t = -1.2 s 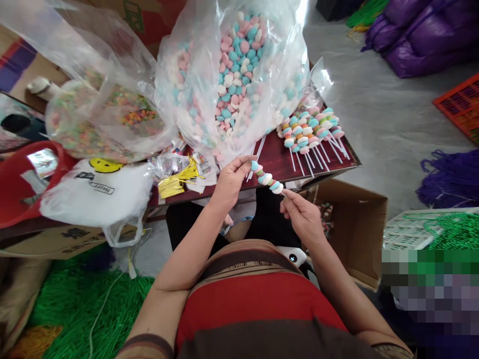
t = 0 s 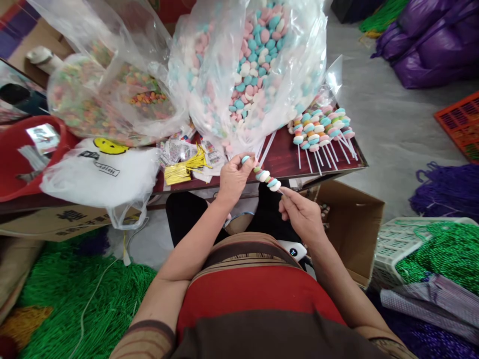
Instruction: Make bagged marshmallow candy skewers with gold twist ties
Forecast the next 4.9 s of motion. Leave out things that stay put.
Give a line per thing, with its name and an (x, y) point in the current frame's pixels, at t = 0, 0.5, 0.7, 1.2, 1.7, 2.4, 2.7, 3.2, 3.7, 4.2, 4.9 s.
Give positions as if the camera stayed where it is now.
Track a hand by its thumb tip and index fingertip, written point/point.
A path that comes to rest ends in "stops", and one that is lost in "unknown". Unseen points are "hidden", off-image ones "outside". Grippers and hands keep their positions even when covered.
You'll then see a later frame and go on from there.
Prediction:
pastel marshmallow skewer: (266, 177) (266, 176) (265, 176) (263, 181) (265, 177) (263, 177) (262, 178) (260, 181) (256, 179) (245, 179) (251, 169)
blue marshmallow: (246, 160) (236, 154) (240, 157) (249, 164) (247, 160) hidden hidden hidden hidden hidden (246, 153)
left hand: (255, 156)/(255, 156) (245, 146)/(244, 153) (250, 151)/(250, 157) (248, 149)/(257, 162) (255, 156)/(256, 159) (246, 152)/(250, 158) (244, 153)/(250, 157) (250, 158)/(253, 159) (251, 154)/(254, 156) (232, 148)/(243, 160) (219, 152)/(221, 148)
right hand: (284, 196)/(274, 188) (284, 196)/(275, 189) (283, 195)/(274, 187) (285, 197)/(274, 189) (283, 196)/(274, 188) (281, 196)/(272, 187) (281, 197)/(271, 188) (279, 199)/(269, 190) (269, 199)/(261, 190) (255, 197)/(250, 193) (249, 187)/(250, 189)

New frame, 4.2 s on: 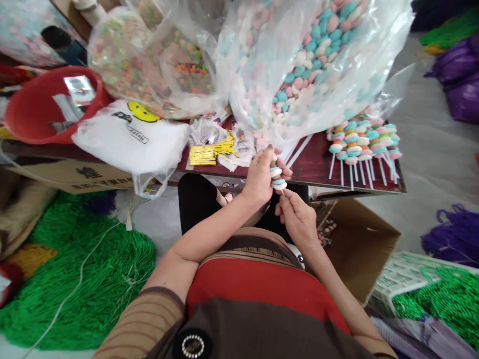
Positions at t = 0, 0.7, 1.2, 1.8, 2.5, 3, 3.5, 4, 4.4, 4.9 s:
pastel marshmallow skewer: (276, 175) (285, 166) (289, 167) (293, 132) (309, 149) (321, 150) (285, 156) (304, 166) (297, 176) (293, 185)
blue marshmallow: hidden (284, 148) (288, 149) (294, 111) (317, 125) (335, 125) (279, 136) (297, 146) (283, 161) (269, 174)
clear printed candy wrapper: hidden (200, 132) (221, 130) (270, 159) (272, 169) (267, 166) (273, 179) (251, 159) (254, 164) (259, 174)
left hand: (273, 139)/(280, 154) (255, 140)/(257, 137) (238, 127)/(238, 134) (262, 160)/(273, 159) (268, 160)/(263, 171) (264, 166)/(266, 164) (272, 180)/(276, 178) (250, 159)/(249, 161) (253, 164)/(253, 163) (260, 171)/(262, 170)
right hand: (282, 195)/(274, 190) (278, 183)/(276, 186) (286, 186)/(281, 188) (291, 145)/(281, 163) (287, 163)/(287, 178) (299, 164)/(286, 170) (275, 183)/(275, 180) (305, 188)/(294, 186) (312, 194)/(303, 197) (320, 194)/(315, 192)

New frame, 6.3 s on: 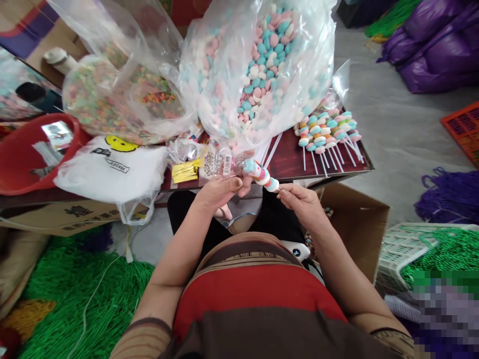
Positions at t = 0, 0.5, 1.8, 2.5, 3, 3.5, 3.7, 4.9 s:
pastel marshmallow skewer: (263, 177) (257, 179) (243, 177) (241, 182) (243, 180) (246, 179) (243, 181) (234, 180)
blue marshmallow: (249, 166) (245, 165) (230, 164) (228, 173) (229, 168) (231, 166) (231, 168) hidden
clear printed candy wrapper: (234, 165) (236, 160) (223, 144) (217, 163) (219, 155) (224, 160) (226, 160) (217, 161)
left hand: (245, 179)/(250, 176) (257, 174)/(256, 175) (235, 162)/(238, 160) (209, 155)/(226, 148) (240, 163)/(243, 163) (236, 160)/(247, 170) (235, 166)/(252, 181) (218, 163)/(233, 164)
right hand: (279, 191)/(272, 190) (271, 192)/(262, 196) (255, 193)/(250, 190) (260, 192)/(257, 198) (259, 192)/(260, 195) (259, 191)/(256, 194) (257, 190)/(254, 198) (249, 195)/(249, 192)

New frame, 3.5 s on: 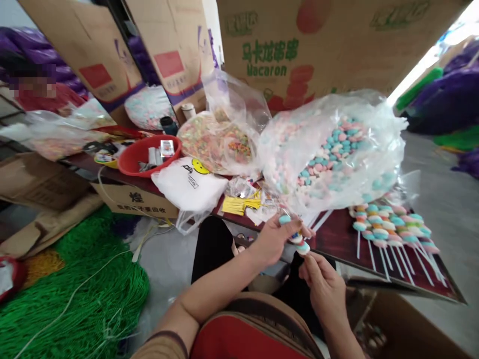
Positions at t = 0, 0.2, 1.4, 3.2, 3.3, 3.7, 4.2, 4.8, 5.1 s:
pastel marshmallow skewer: (296, 237) (295, 239) (285, 233) (283, 234) (288, 232) (293, 230) (288, 234) stops
left hand: (301, 220)/(304, 231) (300, 225)/(307, 244) (284, 216)/(290, 219) (294, 230)/(294, 224) (297, 232)/(296, 228) (298, 239)/(303, 225) (295, 221)/(295, 217) (278, 200)/(284, 203) (291, 221)/(296, 222)
right hand: (305, 255)/(298, 256) (304, 253)/(294, 259) (295, 254)/(290, 250) unknown

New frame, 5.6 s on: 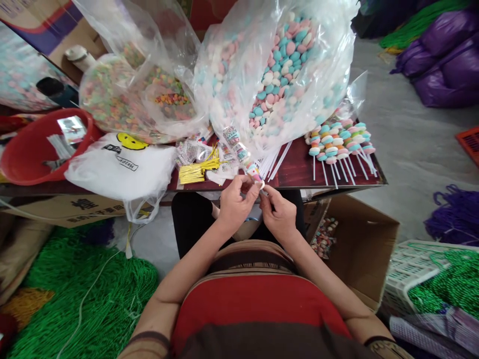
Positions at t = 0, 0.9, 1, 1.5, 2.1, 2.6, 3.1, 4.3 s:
pastel marshmallow skewer: (255, 176) (243, 190) (243, 191) (241, 192) (245, 172) (247, 171) (246, 173) (252, 175)
blue marshmallow: (250, 165) (234, 183) (235, 183) (236, 184) (237, 162) (238, 159) (237, 164) (248, 165)
clear printed candy wrapper: (242, 153) (228, 174) (230, 173) (229, 171) (231, 156) (233, 151) (233, 158) (242, 155)
left hand: (261, 184)/(254, 185) (229, 162)/(228, 158) (230, 163)/(229, 159) (224, 157)/(227, 157) (255, 190)/(244, 175) (244, 181)/(244, 180) (241, 182)/(243, 184) (255, 188)/(244, 170)
right hand: (261, 195)/(257, 186) (253, 198)/(251, 202) (251, 199)/(249, 204) (248, 201)/(249, 212) (256, 188)/(252, 188) (259, 189)/(253, 183) stops

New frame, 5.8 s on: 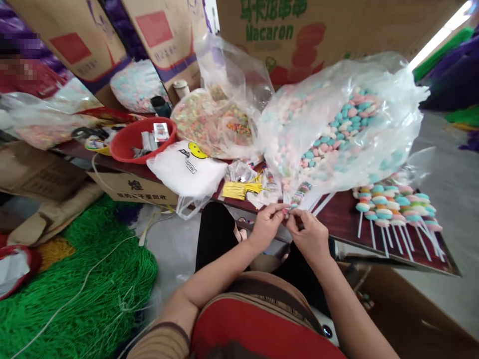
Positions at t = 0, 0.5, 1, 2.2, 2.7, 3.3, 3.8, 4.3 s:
clear printed candy wrapper: (299, 195) (285, 191) (291, 192) (292, 195) stops

